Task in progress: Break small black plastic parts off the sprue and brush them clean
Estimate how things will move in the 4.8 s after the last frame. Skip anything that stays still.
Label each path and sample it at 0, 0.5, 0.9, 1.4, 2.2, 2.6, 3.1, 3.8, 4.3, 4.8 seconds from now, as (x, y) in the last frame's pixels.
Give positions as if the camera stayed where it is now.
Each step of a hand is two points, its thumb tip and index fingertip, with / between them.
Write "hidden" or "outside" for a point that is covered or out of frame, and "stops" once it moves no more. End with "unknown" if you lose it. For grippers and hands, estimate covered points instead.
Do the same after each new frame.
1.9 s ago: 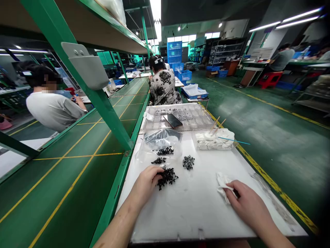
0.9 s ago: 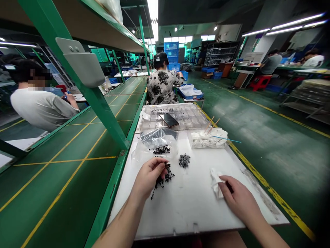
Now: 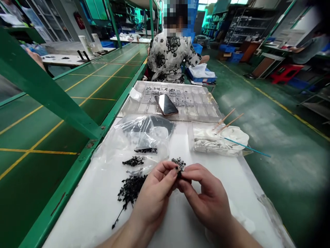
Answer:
blue thin brush: (243, 146) (243, 146) (243, 146) (243, 146) (243, 146) (243, 146) (244, 142) (254, 142) (233, 166) (228, 167)
small black plastic stem part: hidden (181, 186) (190, 190) (187, 183) (186, 186) (183, 179) (181, 177) (180, 177) stops
bunch of small black plastic parts: (178, 174) (175, 179) (166, 178) (167, 179) hidden hidden hidden hidden hidden hidden
left hand: (180, 169)/(177, 168) (176, 173)/(179, 162) (181, 187)/(170, 180) (179, 174)/(178, 186) (188, 183)/(182, 195) (184, 179)/(181, 183) (184, 176)/(179, 181) (179, 176)/(178, 182) (175, 176)/(176, 180) (175, 177)/(177, 182)
right hand: (182, 183)/(181, 180) (188, 190)/(187, 186) (193, 185)/(194, 178) (190, 183)/(188, 180) (185, 192)/(181, 184) (279, 148)/(293, 150) (271, 146)/(270, 152) (283, 152)/(284, 154) (259, 166)/(257, 170) (251, 165)/(252, 171)

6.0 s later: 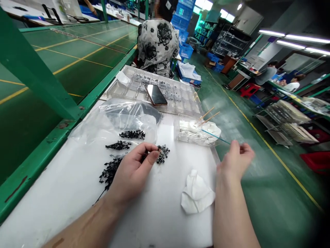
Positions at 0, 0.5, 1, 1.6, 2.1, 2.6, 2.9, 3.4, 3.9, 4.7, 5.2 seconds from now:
small black plastic stem part: (159, 151) (161, 153) (167, 157) (172, 161) (172, 160) (173, 161) (174, 163) (171, 162) (169, 161) (167, 158) (168, 159)
left hand: (158, 150)/(157, 153) (159, 151)/(160, 154) (165, 157)/(166, 161) (169, 162)/(170, 167) (169, 162)/(170, 167) (171, 163)/(171, 168) (170, 164)/(173, 168) (168, 163)/(168, 164) (167, 156)/(166, 160) (166, 156)/(164, 164) (168, 157)/(165, 168)
right hand: (232, 138)/(235, 141) (169, 160)/(167, 160) (177, 155)/(175, 152) (180, 156)/(182, 154) (181, 157)/(183, 153) (175, 163)/(175, 158) (175, 165)/(174, 162) (173, 165)/(172, 163) (170, 166)/(170, 166) (231, 139)/(227, 145) (229, 137)/(230, 139)

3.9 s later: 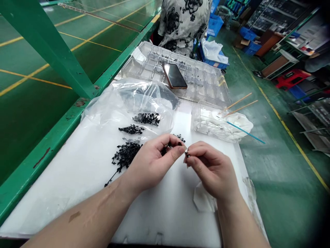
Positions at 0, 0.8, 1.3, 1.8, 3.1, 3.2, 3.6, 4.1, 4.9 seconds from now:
blue thin brush: (242, 130) (242, 130) (242, 128) (248, 126) (224, 143) (226, 143) (241, 127) (241, 131) (243, 131)
small black plastic stem part: (186, 153) (182, 149) (183, 150) (183, 149) (184, 145) (184, 145) (183, 147) (177, 145) (182, 147)
left hand: (185, 147)/(183, 151) (184, 147)/(180, 155) (187, 148)/(181, 160) (182, 148)/(181, 159) (179, 146)/(182, 153) (178, 146)/(181, 153) (179, 146)/(180, 154) (179, 142)/(176, 151) (180, 146)/(180, 154)
right hand: (187, 159)/(187, 159) (267, 136)/(260, 143) (269, 134)/(266, 136) (281, 134)/(276, 135) (258, 140)/(255, 140) (259, 140)/(255, 141) (267, 134)/(267, 137) (273, 136)/(271, 143) (189, 143)/(190, 144)

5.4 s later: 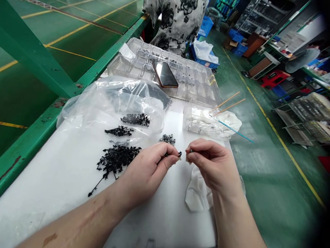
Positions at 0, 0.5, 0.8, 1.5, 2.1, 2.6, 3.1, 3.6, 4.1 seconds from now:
crumpled white tissue: (198, 192) (198, 192) (198, 192) (198, 192) (198, 192) (198, 192) (198, 192) (202, 188) (205, 188)
small black plastic stem part: (179, 154) (183, 156) (183, 156) (182, 156) (181, 151) (216, 152) (210, 149) stops
left hand: (176, 156)/(177, 163) (178, 157)/(179, 165) (176, 158)/(179, 165) (175, 156)/(180, 161) (174, 147)/(177, 149) (176, 151)/(179, 148) (176, 157)/(174, 163) (181, 170)/(187, 161) (178, 162)/(180, 146)
right hand: (188, 156)/(193, 149) (182, 162)/(187, 154) (180, 162)/(184, 154) (180, 161)/(180, 156) (190, 154)/(191, 153) (234, 157)/(227, 160) (226, 156)/(224, 156) (202, 189)/(204, 188) (183, 163)/(179, 161)

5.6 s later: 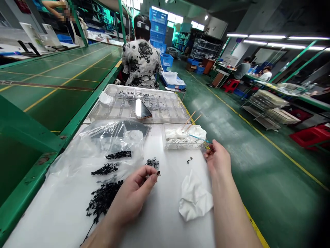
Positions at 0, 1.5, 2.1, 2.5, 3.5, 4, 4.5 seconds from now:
blue thin brush: (199, 138) (192, 145) (181, 156) (181, 156) (199, 141) (192, 144) (192, 144)
bunch of small black plastic parts: (158, 173) (151, 169) (151, 168) (151, 168) (143, 164) (143, 162) (147, 167)
left hand: (157, 173)/(156, 178) (150, 170)/(150, 175) (150, 171)/(152, 172) (150, 171)/(152, 172) (143, 165)/(145, 166) (141, 164)/(144, 165) (146, 167)/(147, 168)
right hand: (212, 140)/(213, 143) (210, 143)/(208, 142) (196, 148)/(197, 146) (196, 148)/(197, 146) (212, 142)/(221, 141) (158, 178)/(157, 180) (159, 176)/(154, 176)

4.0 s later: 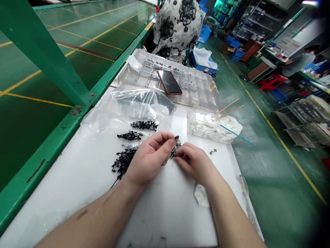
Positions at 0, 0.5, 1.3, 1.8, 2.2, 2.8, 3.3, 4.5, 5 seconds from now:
bunch of small black plastic parts: (176, 138) (179, 144) (192, 157) (192, 157) (192, 158) (191, 157) (191, 157) (179, 151) (180, 152)
left hand: (175, 140)/(175, 142) (179, 144)/(179, 146) (190, 157)/(190, 162) (190, 158)/(191, 162) (188, 159)/(191, 163) (188, 158)/(190, 161) (186, 158)/(191, 159) (189, 151)/(182, 156) (183, 149)/(179, 156)
right hand: (178, 159)/(177, 160) (180, 157)/(176, 156) (198, 160)/(202, 156) (192, 161)/(194, 157) (192, 162)/(195, 158) (191, 163)/(195, 158) (190, 162)/(193, 156) (177, 167)/(179, 166) (260, 142)/(272, 146)

